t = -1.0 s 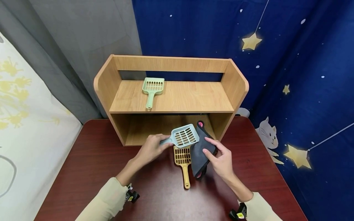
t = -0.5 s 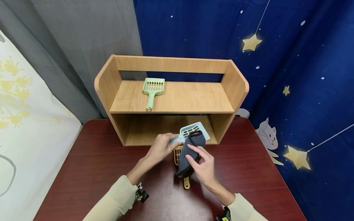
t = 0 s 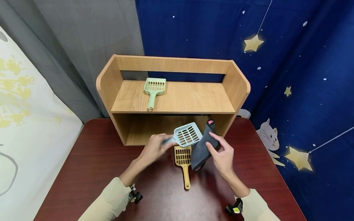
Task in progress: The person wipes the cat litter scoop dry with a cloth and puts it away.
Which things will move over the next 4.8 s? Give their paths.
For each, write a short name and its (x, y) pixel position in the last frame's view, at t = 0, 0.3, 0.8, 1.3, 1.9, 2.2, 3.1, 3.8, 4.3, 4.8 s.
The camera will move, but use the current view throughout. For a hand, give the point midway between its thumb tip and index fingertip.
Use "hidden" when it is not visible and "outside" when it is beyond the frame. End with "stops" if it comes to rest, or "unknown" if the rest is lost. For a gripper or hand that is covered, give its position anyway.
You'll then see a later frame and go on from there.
light blue litter scoop: (184, 136) (185, 135) (187, 134) (185, 134) (185, 134) (185, 136) (173, 132) (167, 127) (165, 125) (166, 124)
dark gray and pink cloth: (203, 147) (199, 148) (192, 155) (203, 145) (195, 151) (205, 145) (223, 144) (225, 145) stops
left hand: (171, 140) (174, 140) (176, 139) (174, 139) (175, 139) (172, 141) (162, 139) (160, 140) (162, 137) (164, 135)
right hand: (204, 139) (193, 144) (192, 145) (200, 138) (196, 140) (207, 134) (226, 135) (229, 137) stops

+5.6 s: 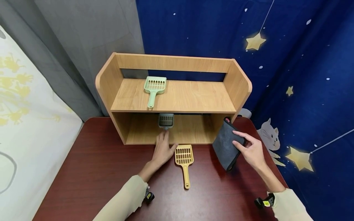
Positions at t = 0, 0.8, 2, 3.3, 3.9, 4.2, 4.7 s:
yellow litter scoop: (185, 160) (185, 160) (187, 160) (186, 159) (192, 161) (197, 164) (190, 161)
dark gray and pink cloth: (227, 145) (230, 147) (222, 151) (219, 147) (205, 145) (192, 142) (204, 147)
left hand: (169, 137) (179, 159) (175, 163) (173, 160) (178, 160) (183, 161) (177, 159)
right hand: (231, 137) (232, 139) (223, 145) (220, 141) (204, 140) (193, 142) (201, 143)

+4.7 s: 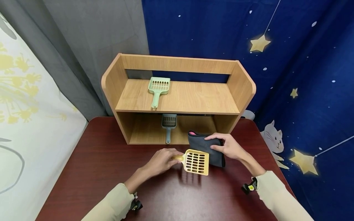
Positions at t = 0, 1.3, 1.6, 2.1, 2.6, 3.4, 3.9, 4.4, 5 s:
yellow litter scoop: (193, 161) (193, 157) (191, 151) (195, 145) (195, 141) (195, 141) (191, 145) (188, 147) (190, 150)
dark gray and pink cloth: (207, 147) (210, 144) (215, 144) (203, 155) (193, 159) (190, 158) (208, 147) (213, 143) (209, 145)
left hand: (180, 160) (179, 156) (177, 152) (180, 149) (181, 146) (182, 146) (177, 149) (173, 150) (177, 150)
right hand: (204, 144) (210, 140) (216, 135) (207, 140) (201, 143) (198, 144) (209, 138) (216, 135) (205, 139)

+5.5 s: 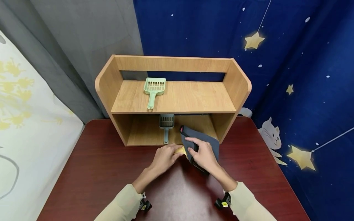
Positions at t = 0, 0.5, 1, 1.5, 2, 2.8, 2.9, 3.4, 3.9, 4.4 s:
yellow litter scoop: (183, 151) (186, 148) (184, 151) (190, 148) (187, 145) (188, 135) stops
dark gray and pink cloth: (201, 146) (201, 145) (202, 147) (206, 146) (212, 146) (199, 146) (197, 148) (204, 141) (196, 147) (203, 141)
left hand: (179, 151) (177, 149) (179, 150) (179, 149) (173, 147) (178, 140) (178, 140) (176, 141) (179, 140) (176, 141)
right hand: (184, 144) (196, 138) (185, 142) (200, 138) (212, 136) (193, 146) (191, 147) (204, 136) (192, 146) (201, 138)

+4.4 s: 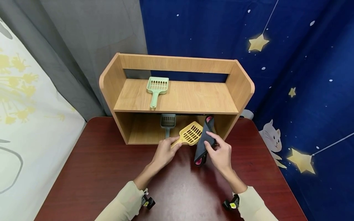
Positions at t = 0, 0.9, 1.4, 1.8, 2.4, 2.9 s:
yellow litter scoop: (189, 135) (189, 130) (187, 128) (186, 126) stops
dark gray and pink cloth: (205, 141) (209, 151) (229, 153) (244, 151) (239, 153) (227, 155)
left hand: (178, 141) (179, 139) (179, 138) (181, 135) (186, 135) (184, 131)
right hand: (203, 138) (211, 146) (233, 149) (250, 146) (238, 153) (215, 163)

